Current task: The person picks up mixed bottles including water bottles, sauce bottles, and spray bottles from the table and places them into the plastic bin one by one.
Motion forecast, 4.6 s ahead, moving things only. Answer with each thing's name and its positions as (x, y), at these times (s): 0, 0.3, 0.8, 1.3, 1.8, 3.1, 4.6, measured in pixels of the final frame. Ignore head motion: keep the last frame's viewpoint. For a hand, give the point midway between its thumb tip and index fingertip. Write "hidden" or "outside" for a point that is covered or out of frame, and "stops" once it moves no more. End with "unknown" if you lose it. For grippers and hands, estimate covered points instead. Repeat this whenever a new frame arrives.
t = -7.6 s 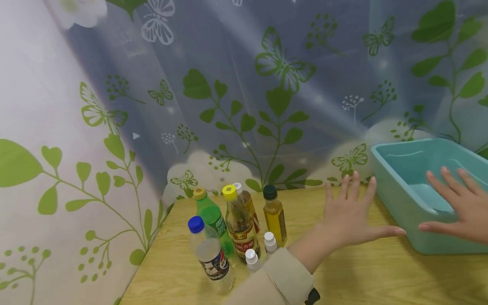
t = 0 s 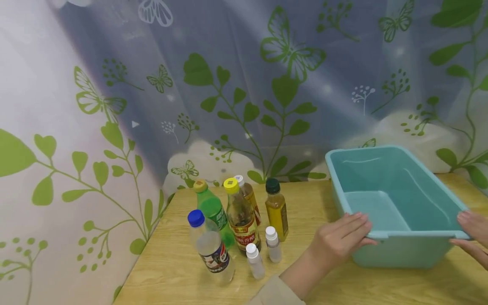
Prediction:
teal plastic bin: (392, 203) (387, 205) (382, 208) (376, 211) (370, 214) (368, 225) (360, 230)
left hand: (369, 229) (363, 233) (356, 237) (349, 241) (344, 247) (338, 264) (310, 271)
right hand: (448, 226) (442, 236) (434, 234) (428, 237) (422, 240) (423, 261) (410, 267)

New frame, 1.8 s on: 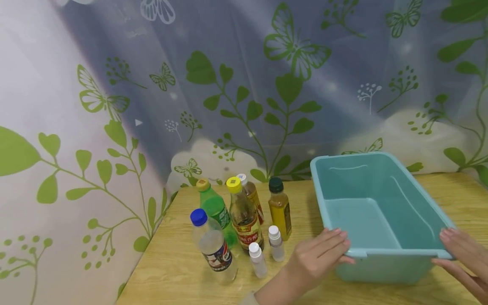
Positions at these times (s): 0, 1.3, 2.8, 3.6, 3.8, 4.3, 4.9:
teal plastic bin: (375, 214) (373, 226) (365, 231) stops
left hand: (349, 248) (342, 266) (314, 272) (299, 251) (289, 232) (254, 181) (229, 153)
right hand: (429, 242) (430, 263) (417, 269) (417, 270) (417, 270) (414, 268) (413, 268)

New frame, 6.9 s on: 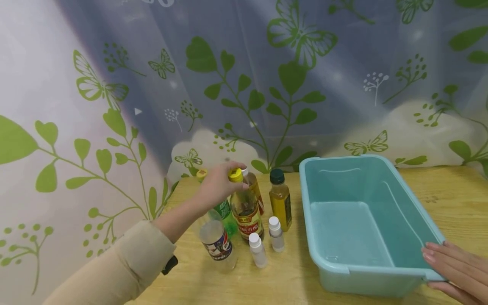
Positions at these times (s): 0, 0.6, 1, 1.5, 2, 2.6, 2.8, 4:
yellow-capped vinegar bottle: (246, 208) (245, 207) (247, 199) (244, 186) (241, 171) (248, 144) (255, 137) (327, 131)
left hand: (248, 176) (248, 174) (243, 164) (243, 144) (242, 122) (249, 88) (256, 77) (334, 70)

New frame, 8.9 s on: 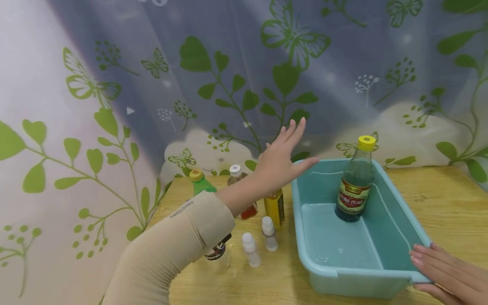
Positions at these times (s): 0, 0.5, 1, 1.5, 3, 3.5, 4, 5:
yellow oil bottle with dark green cap: (274, 205) (274, 205) (274, 205) (277, 202) (275, 189) (276, 178) (277, 167) (288, 142)
left hand: (309, 139) (293, 158) (284, 171) (279, 175) (280, 157) (281, 144) (283, 129) (296, 100)

